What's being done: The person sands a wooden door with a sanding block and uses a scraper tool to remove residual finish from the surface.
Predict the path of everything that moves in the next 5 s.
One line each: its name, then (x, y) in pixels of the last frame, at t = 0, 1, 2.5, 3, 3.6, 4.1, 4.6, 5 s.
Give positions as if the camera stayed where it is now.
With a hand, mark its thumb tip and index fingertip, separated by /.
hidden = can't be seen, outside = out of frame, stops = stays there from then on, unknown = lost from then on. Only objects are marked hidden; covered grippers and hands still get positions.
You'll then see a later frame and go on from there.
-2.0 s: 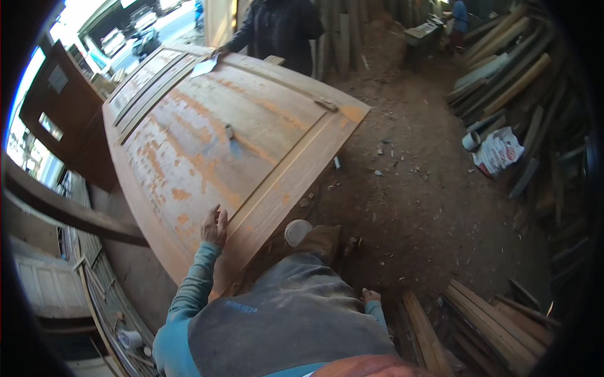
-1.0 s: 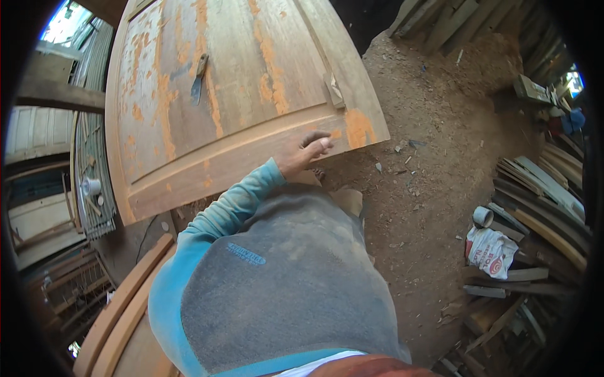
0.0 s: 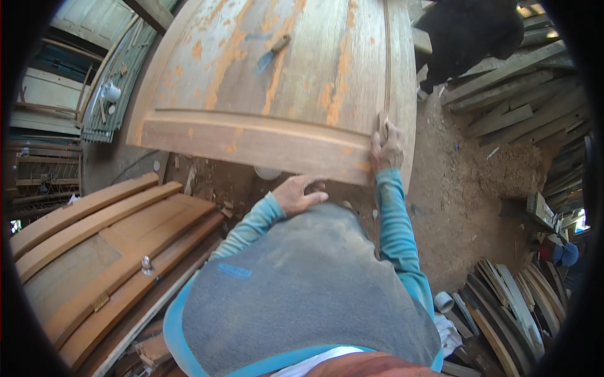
small sanding block: (383, 125) (376, 126) (369, 170) (377, 146) (389, 130) (373, 127) (379, 114) (379, 93)
metal scraper with wooden handle: (273, 53) (278, 67) (285, 70) stops
left hand: (323, 197)/(323, 180) (283, 85)/(269, 70) (371, 168)/(362, 161) (379, 150)/(370, 144) (391, 134)/(382, 126) (376, 133)/(366, 124) (382, 122)/(372, 111) (384, 97)/(373, 91)
right hand: (376, 137)/(388, 123) (378, 140)/(384, 118) (447, 152)/(450, 136) (438, 147)/(434, 132) (432, 110)/(426, 97) (431, 81)/(426, 71) (428, 81)/(422, 71) (414, 67)/(410, 53)

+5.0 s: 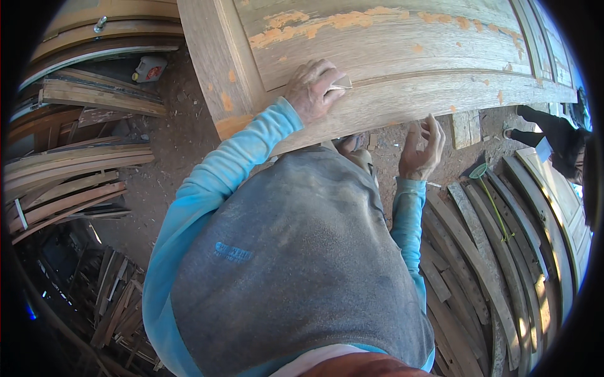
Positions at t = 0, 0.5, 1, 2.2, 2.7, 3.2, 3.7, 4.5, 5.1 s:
small sanding block: (340, 83) (378, 76) (410, 69) (254, 77) (263, 90) (268, 75) (287, 81) (299, 122) (422, 106)
left hand: (342, 94)/(341, 76) (381, 84)/(382, 69) (415, 78)/(416, 64) (230, 95)/(212, 92) (236, 92)/(219, 91) (228, 95)/(198, 83) (276, 86)/(275, 68) (218, 77)/(196, 74) (220, 76)/(199, 77)
right hand: (414, 126)/(432, 114) (408, 102)/(427, 95) (407, 103)/(424, 95) (270, 85)/(259, 67) (279, 95)/(266, 92) (278, 88)/(272, 71) (285, 99)/(293, 78) (347, 113)/(352, 103) (403, 109)/(411, 103)

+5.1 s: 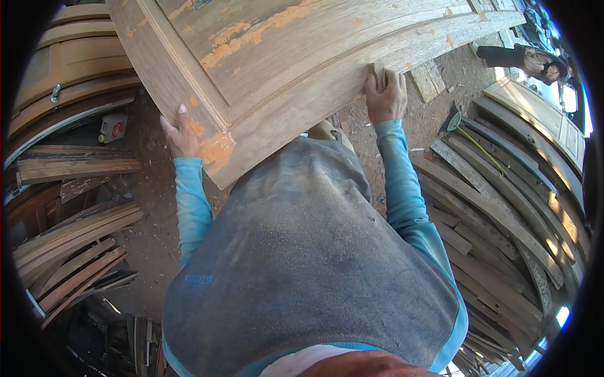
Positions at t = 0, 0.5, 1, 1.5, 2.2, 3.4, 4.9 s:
small sanding block: (378, 74) (360, 91) (422, 52) (401, 70) (426, 35) (320, 81) (355, 75)
left hand: (183, 108)/(163, 117) (180, 109)/(163, 118) (179, 111)/(161, 118) (178, 114)/(159, 121) (177, 112)/(163, 117) (175, 118)/(160, 126) (170, 111)/(158, 111)
right hand: (362, 84)/(368, 76) (359, 84)/(369, 84) (412, 60)/(419, 65) (399, 64)/(408, 70) (415, 36)/(422, 44) (324, 90)/(330, 76) (350, 82)/(356, 74)

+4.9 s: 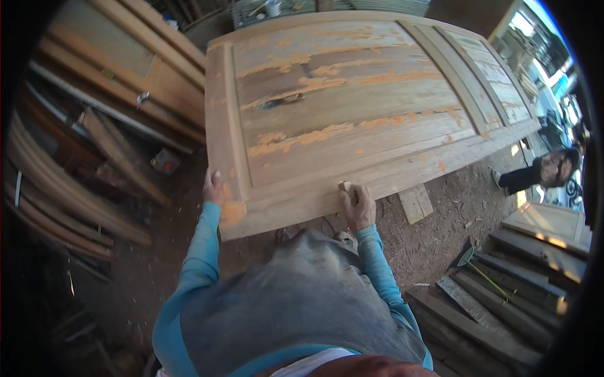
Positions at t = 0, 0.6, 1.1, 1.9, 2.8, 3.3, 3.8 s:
small sanding block: (348, 189) (272, 195) (249, 172) (251, 155) (245, 106) (239, 67) (237, 45)
left hand: (216, 173)/(207, 168) (223, 168)/(218, 166) (217, 138)/(217, 139) (216, 141)/(217, 137) (218, 84)/(214, 84) (216, 88)/(217, 91) (215, 88)/(214, 87)
right hand: (343, 195)/(350, 189) (268, 200)/(275, 189) (245, 175)/(250, 163) (244, 155)/(246, 148) (236, 113)/(238, 107) (232, 74)/(235, 72) (233, 51)/(234, 51)

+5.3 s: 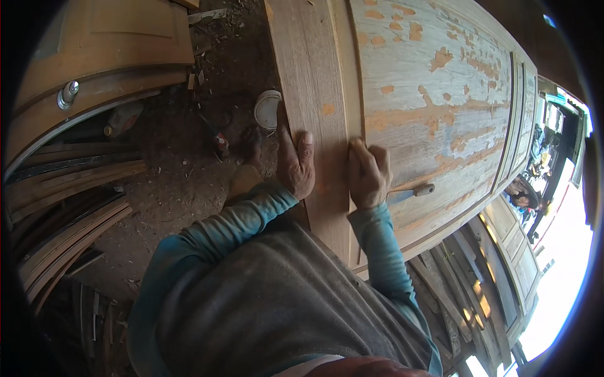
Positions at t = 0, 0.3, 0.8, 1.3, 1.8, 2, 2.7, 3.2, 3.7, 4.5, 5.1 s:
small sanding block: (368, 151) (373, 46) (363, 157) (363, 202) (361, 236) (358, 252) (363, 221) (363, 229) (363, 237) (360, 239) (360, 220)
left hand: (305, 139)/(280, 114) (305, 131)/(282, 105) (308, 128)/(284, 105) (309, 132)/(286, 103) (305, 123)/(278, 98) (304, 108)/(277, 87) (303, 111)/(280, 88) (300, 96)/(267, 72) (284, 68)/(252, 51) (282, 67)/(250, 48) (299, 97)/(269, 76)
right hand: (354, 141)/(355, 130) (352, 59)/(353, 50) (352, 163)/(356, 152) (344, 34)/(346, 28) (351, 235)/(353, 229) (349, 251)/(352, 247) (351, 221)/(354, 215) (358, 104)/(362, 98) (350, 236)/(351, 233) (349, 237)/(352, 233) (353, 126)/(357, 119)

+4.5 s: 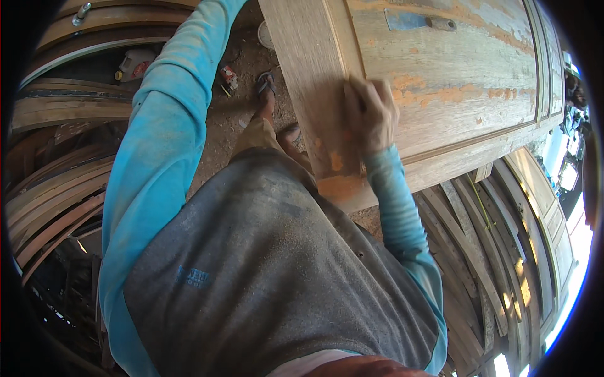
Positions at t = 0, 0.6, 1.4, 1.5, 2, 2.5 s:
small sanding block: (368, 87) (356, 46) outside outside outside outside
right hand: (350, 84)/(352, 73) outside outside outside outside outside

